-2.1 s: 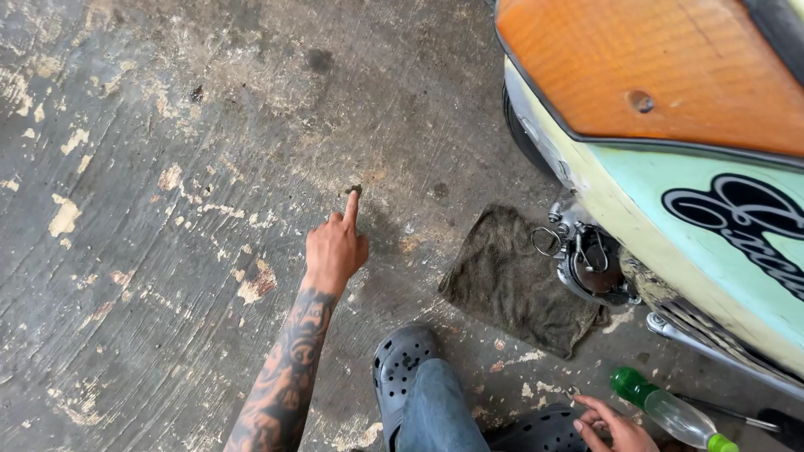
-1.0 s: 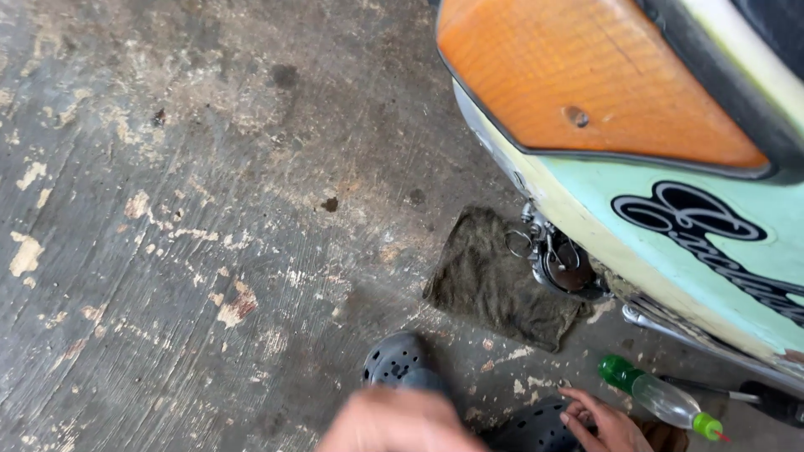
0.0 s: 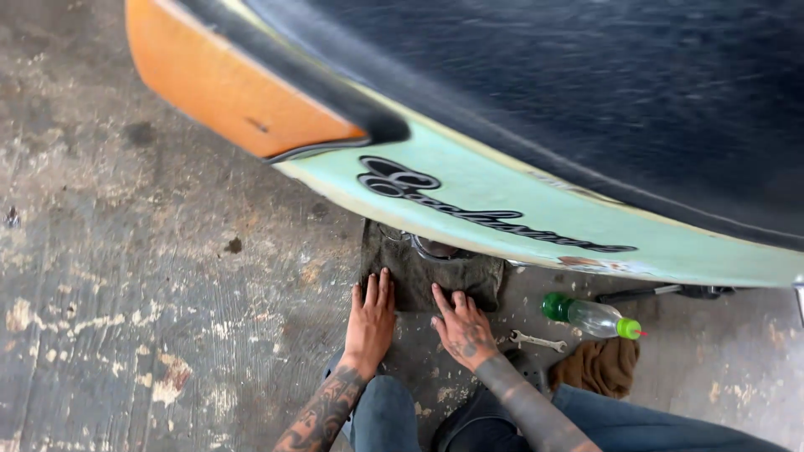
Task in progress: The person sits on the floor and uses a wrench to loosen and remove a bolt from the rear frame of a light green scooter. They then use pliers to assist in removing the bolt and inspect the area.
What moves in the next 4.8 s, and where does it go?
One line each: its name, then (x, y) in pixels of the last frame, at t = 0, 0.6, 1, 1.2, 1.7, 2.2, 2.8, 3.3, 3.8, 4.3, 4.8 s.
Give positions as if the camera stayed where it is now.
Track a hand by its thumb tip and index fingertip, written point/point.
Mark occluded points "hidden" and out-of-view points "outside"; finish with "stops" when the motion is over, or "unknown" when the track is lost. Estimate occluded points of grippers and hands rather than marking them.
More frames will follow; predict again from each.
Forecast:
silver open-end wrench: (538, 342) (538, 342) (538, 342) (530, 315) (516, 312) (522, 279) (516, 256) (525, 266) (521, 254) (538, 252) (547, 270)
dark olive rag: (430, 271) (435, 265) (431, 242) stops
left hand: (392, 318)/(389, 284) (382, 318)/(379, 291) (338, 313)/(333, 283) (315, 357)/(301, 302) outside/(478, 354) (474, 363)/(462, 319) (436, 334)/(430, 302) (437, 318)/(430, 300) (424, 325)/(415, 302) (409, 340)/(395, 304) (462, 326)/(451, 274)
right hand: (435, 318)/(434, 285) (461, 320)/(460, 284) (551, 331)/(551, 306) (531, 324)/(536, 310) (515, 315)/(520, 313) (505, 283)/(503, 271) (503, 262)/(499, 253) (515, 268)/(513, 257) (508, 256)/(507, 243) (512, 259)/(508, 242) (526, 273)/(513, 259)

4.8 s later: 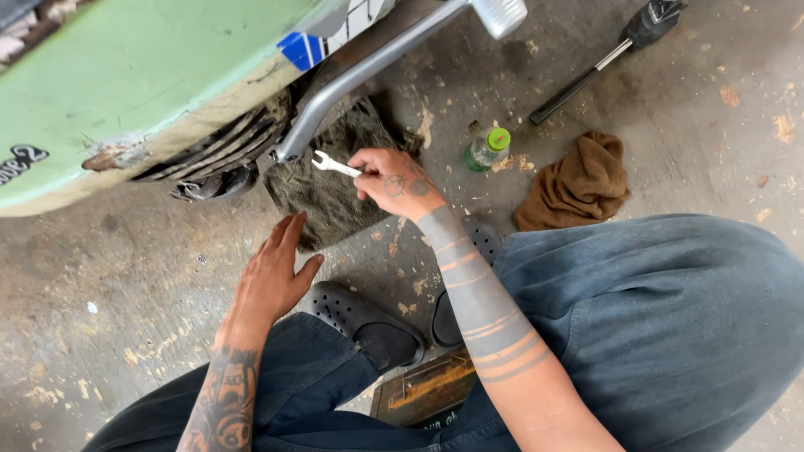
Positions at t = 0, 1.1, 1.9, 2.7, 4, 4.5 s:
silver open-end wrench: (344, 169) (342, 170) (337, 175) (322, 179) (316, 164) (321, 179)
left hand: (320, 258)/(301, 216) (335, 272)/(324, 235) (296, 256)/(258, 204) (320, 258)/(282, 200) (237, 222)/(227, 210) (45, 175)/outside
right hand: (359, 179)/(350, 170) (350, 188)/(347, 170) (351, 191)/(345, 180) (336, 189)/(327, 178) (321, 172)/(330, 184) (331, 188)/(337, 204)

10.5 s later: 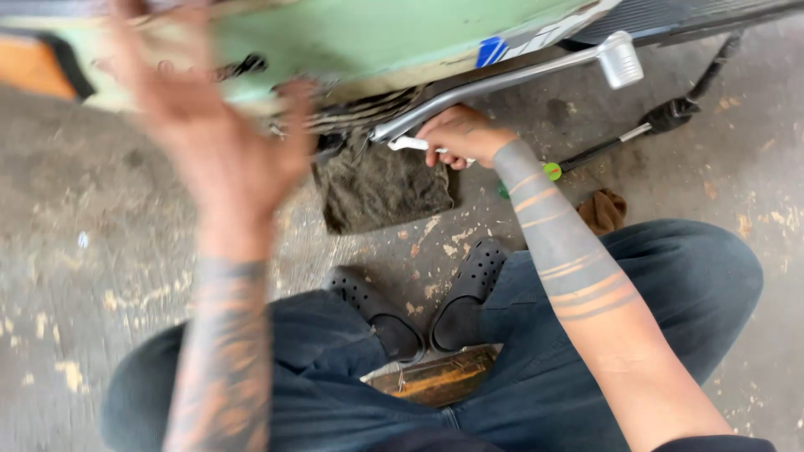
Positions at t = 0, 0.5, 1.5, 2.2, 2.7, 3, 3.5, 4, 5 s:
silver open-end wrench: (421, 146) (413, 117) (397, 135) (371, 151) (423, 130) (420, 131) (391, 158) (428, 134) (392, 140)
left hand: (271, 52)/(157, 19) (349, 57)/(297, 6) (369, 61)/(309, 8) (374, 69)/(312, 15) (374, 61)/(317, 15) (372, 62)/(310, 12) (387, 63)/(328, 16) (388, 65)/(322, 28) (378, 60)/(309, 25)
right hand: (432, 145)/(416, 148) (429, 104)/(423, 104) (409, 139)/(408, 163) (354, 167)/(346, 169) (430, 142)/(433, 149) (435, 138)/(431, 142) (404, 165)/(407, 176) (444, 141)/(437, 147) (380, 155)/(376, 162)

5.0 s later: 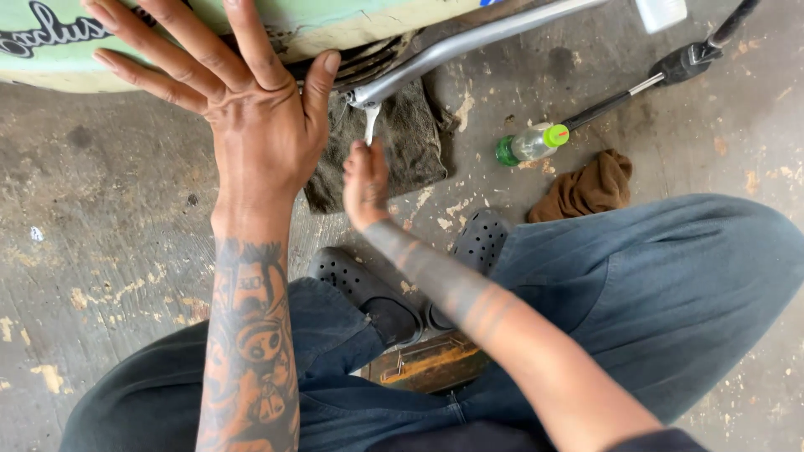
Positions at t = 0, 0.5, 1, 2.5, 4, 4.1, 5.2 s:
silver open-end wrench: (371, 127) (418, 119) (415, 140) (408, 131) (371, 153) (365, 145) (383, 152)
left hand: (337, 33)/outside (354, 36)/outside (341, 136)/(331, 122) (342, 121)/(345, 116) (342, 126)/(347, 126) (340, 129)/(341, 121) (332, 130)/(327, 116)
right hand: (358, 144)/(354, 153) (404, 142)/(398, 157) (425, 159)/(429, 152) (424, 137)/(406, 133) (368, 169)/(371, 158) (364, 161)/(359, 158) (374, 167)/(373, 169)

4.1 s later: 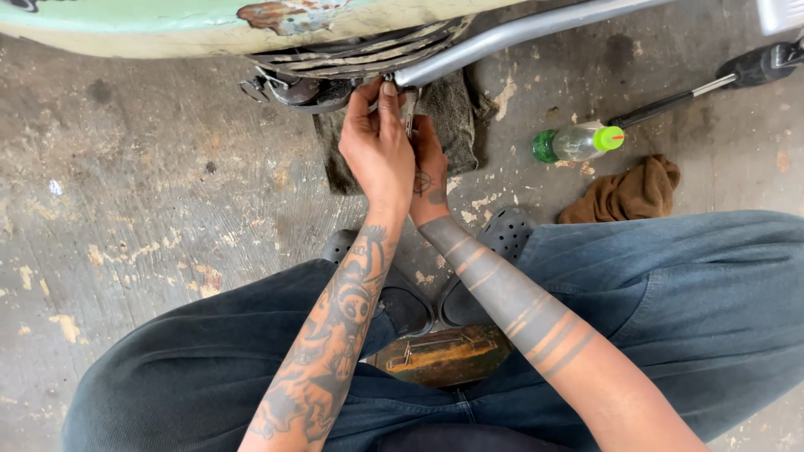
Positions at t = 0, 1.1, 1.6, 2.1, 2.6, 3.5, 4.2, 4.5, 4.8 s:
silver open-end wrench: (410, 116) (427, 125) (437, 166) (467, 185) (461, 182) hidden hidden hidden hidden
left hand: (389, 91)/(390, 83) (380, 93)/(375, 77) (429, 139)/(427, 149) (429, 209)/(410, 194) (482, 181)/(466, 167) unknown
right hand: (406, 132)/(401, 129) (415, 140)/(414, 143) (429, 199)/(440, 194) (473, 209)/(473, 204) (482, 202)/(475, 173) unknown

